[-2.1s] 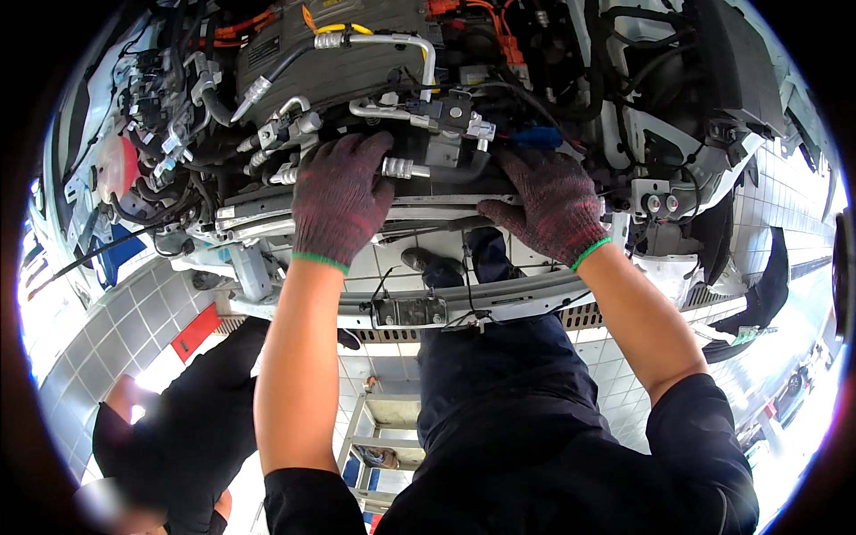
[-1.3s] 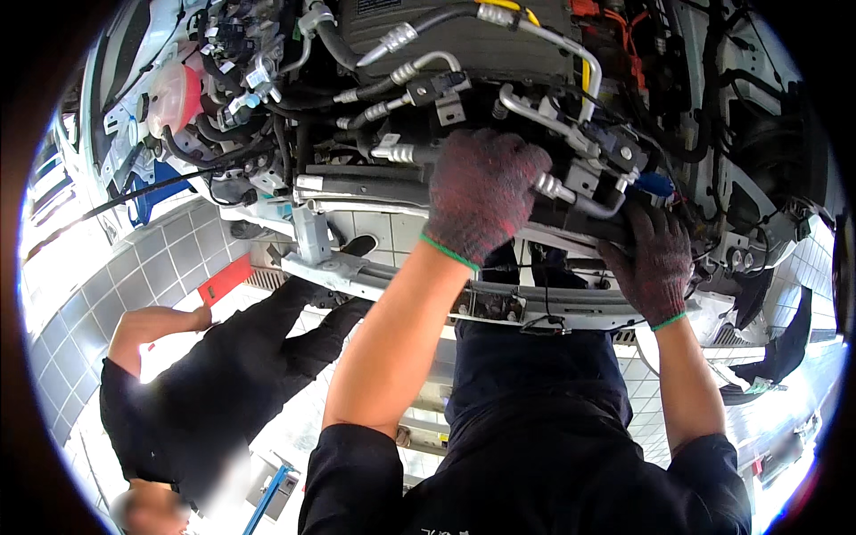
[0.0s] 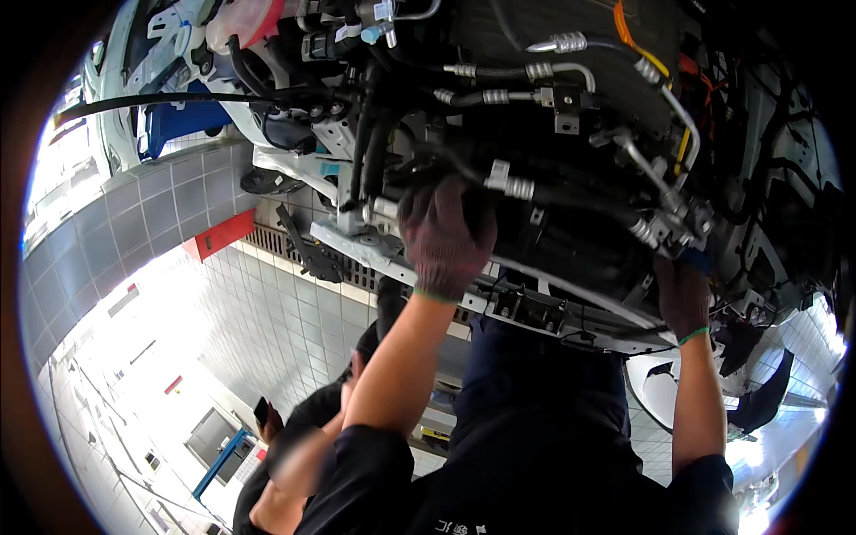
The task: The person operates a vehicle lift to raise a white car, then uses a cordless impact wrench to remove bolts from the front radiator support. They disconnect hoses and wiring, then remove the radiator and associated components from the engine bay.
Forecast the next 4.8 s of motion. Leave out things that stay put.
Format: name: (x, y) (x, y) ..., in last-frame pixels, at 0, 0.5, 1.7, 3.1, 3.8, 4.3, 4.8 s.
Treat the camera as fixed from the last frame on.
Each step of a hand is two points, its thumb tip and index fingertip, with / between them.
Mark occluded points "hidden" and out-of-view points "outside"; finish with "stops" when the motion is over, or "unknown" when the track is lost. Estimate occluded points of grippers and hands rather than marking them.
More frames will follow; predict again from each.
radiator and fan assembly: (535, 251) (555, 254) (564, 249) (628, 269) stops
blue electrical plug with wires: (698, 261) (698, 261) (698, 261) (698, 261) (698, 261) (698, 261) (684, 243)
left hand: (486, 197)/(466, 171) (486, 210)/(475, 199) (504, 173)/(514, 163) (588, 216)/(598, 218) (563, 200)/(564, 198) (627, 239)/(627, 214) (632, 255)/(643, 219)
right hand: (662, 252)/(671, 247) (644, 253)/(660, 252) (616, 304)/(645, 278) (617, 291)/(658, 259) (615, 285)/(657, 260) (628, 272)/(659, 249) (715, 262)/(714, 240)

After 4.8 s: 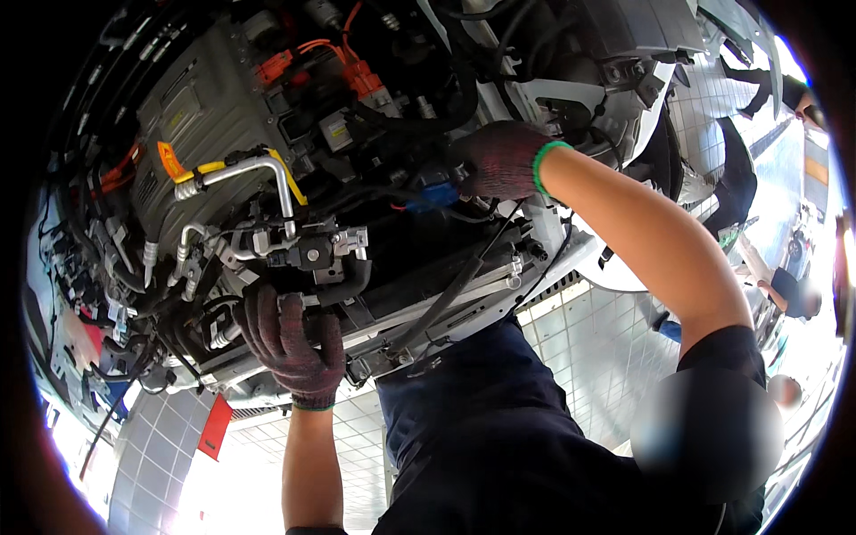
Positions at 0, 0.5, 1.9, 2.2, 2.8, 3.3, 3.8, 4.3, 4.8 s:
black AC hose with aluminum fittings: (274, 308) (253, 315) stops
blue electrical plug with wires: (444, 193) (448, 192) (448, 201) (445, 203) (467, 195) (483, 133) (485, 93) (480, 102) (480, 102)
black sleeved hood latch cable: (448, 294) (448, 294) (448, 294) (448, 294) (448, 294) (448, 294) (448, 294) (450, 273) (442, 226)
left hand: (330, 313)/(296, 292) (440, 316)/(436, 290) (444, 223)/(424, 214) (451, 214)/(426, 201) (467, 214)/(445, 181) (457, 265)/(439, 249) (456, 267)/(441, 251) (456, 283)/(447, 260) (441, 235)/(434, 219)
right hand: (472, 187)/(460, 164) (466, 187)/(461, 170) (461, 200)/(456, 192) (471, 209)/(447, 199) (495, 192)/(479, 183) (507, 152)/(494, 132) (486, 116)/(489, 92) (560, 132)/(557, 114) (567, 131)/(555, 122)

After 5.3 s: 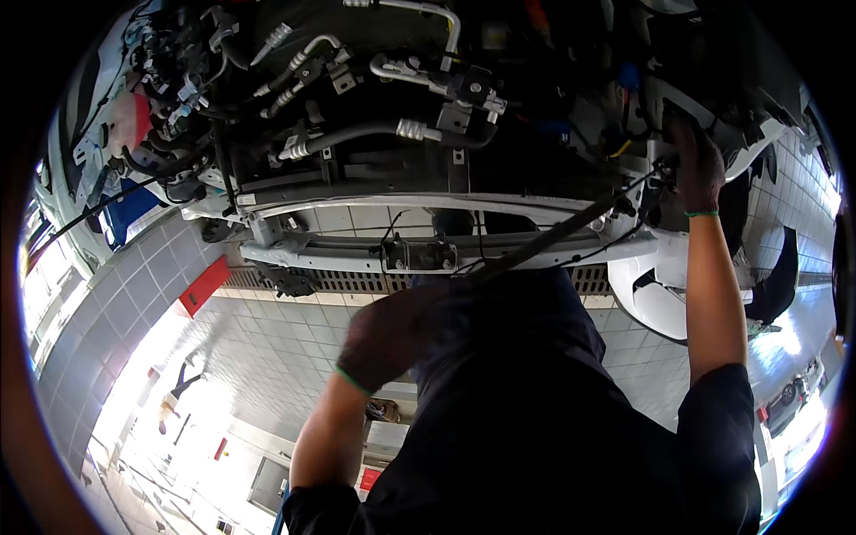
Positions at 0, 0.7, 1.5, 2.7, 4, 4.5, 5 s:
black sleeved hood latch cable: (548, 238) (515, 281) hidden (654, 352) (790, 276) (644, 305) (604, 194)
left hand: (437, 317)/(445, 285) (405, 306)/(419, 280) (359, 337)/(363, 316) outside (335, 272)/(325, 249) (403, 251)/(402, 219) (409, 247)/(420, 222)
right hand: (681, 128)/(679, 118) (542, 257)/(556, 230) (460, 183)/(463, 157) (619, 376)/(610, 355) (815, 343)/(815, 325) (613, 380)/(619, 366) (524, 311)/(601, 271)

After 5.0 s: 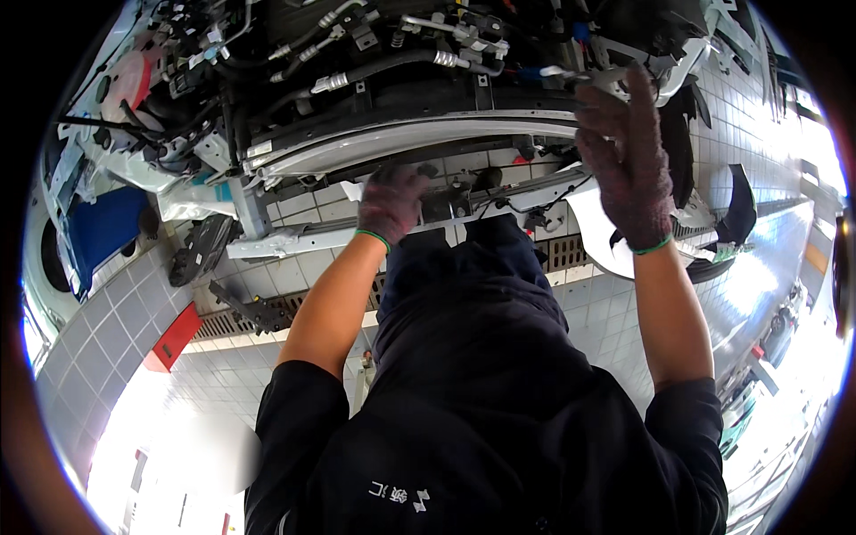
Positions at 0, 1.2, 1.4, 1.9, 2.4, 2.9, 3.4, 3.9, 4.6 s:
radiator and fan assembly: (415, 114) (415, 114) (415, 114) (426, 136) (426, 167) (429, 178) (421, 175) (429, 171) (433, 158)
black sleeved hood latch cable: (595, 86) (533, 92) stops
left hand: (420, 203)/(427, 177) (355, 198)/(350, 177) (307, 140)/(293, 119) (277, 118)/(270, 112) (315, 131)/(299, 139) (339, 133)/(326, 122) (344, 130)/(336, 113) (346, 124)/(337, 117) (338, 126)/(328, 126)
right hand: (588, 136)/(630, 68) (567, 260)/(572, 243) (573, 235)/(581, 217) (640, 80)/(651, 80) (623, 61)/(626, 61) (630, 79)/(631, 76) (650, 97)/(644, 91) (660, 109)/(656, 96) (635, 92)/(635, 84)

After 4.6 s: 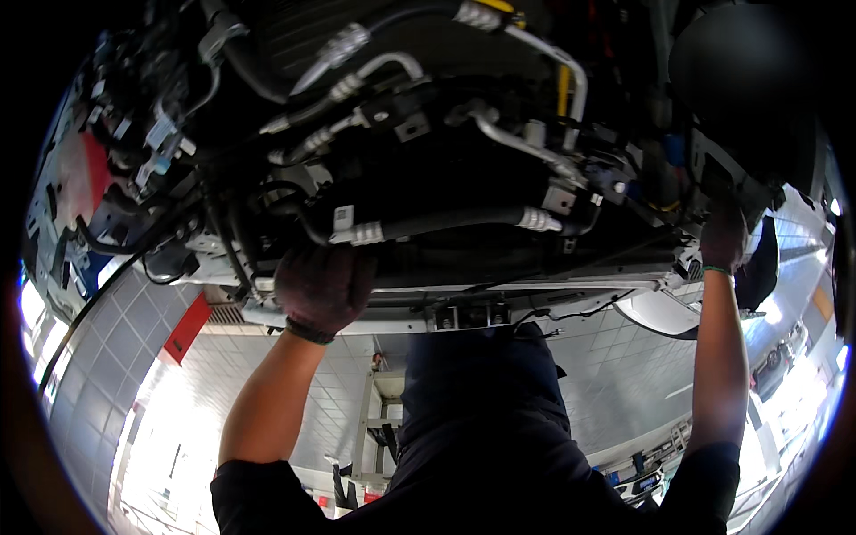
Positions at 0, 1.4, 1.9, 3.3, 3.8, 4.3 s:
radiator and fan assembly: (481, 272) (489, 268) (470, 262) (482, 214) (469, 200) (469, 200)
left hand: (369, 252)/(356, 247) (360, 256)/(344, 242) (371, 252)/(358, 238) (354, 215)/(333, 211) (415, 341)/(397, 320) (437, 340)/(425, 323)
right hand: (716, 204)/(719, 191) (710, 194)/(711, 192) (704, 193)/(710, 183) (710, 172)/(713, 161) (595, 341)/(600, 329) (614, 365)/(615, 354)

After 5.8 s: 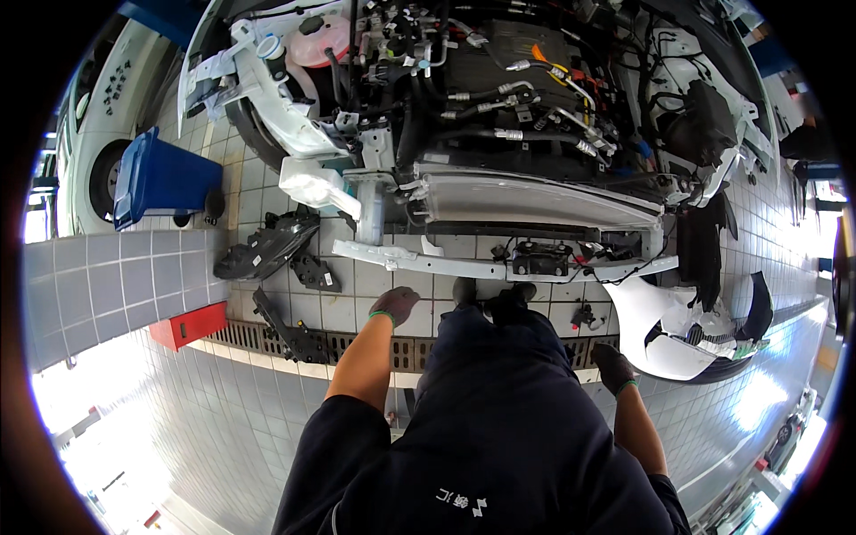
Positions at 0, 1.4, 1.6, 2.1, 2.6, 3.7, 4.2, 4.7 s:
left hand: (418, 293)/(413, 295) (405, 253)/(387, 235) (397, 280)/(376, 263) (369, 241)/(338, 237) (361, 239)/(355, 235) (364, 238)/(345, 227) (396, 405)/(402, 398) (291, 320)/(293, 312)
right hand: (597, 358)/(592, 350) (595, 346)/(596, 338) (604, 334)/(605, 327) (601, 296)/(600, 288) (545, 192)/(543, 178) (561, 282)/(561, 265) (594, 433)/(590, 428) (502, 368)/(509, 353)

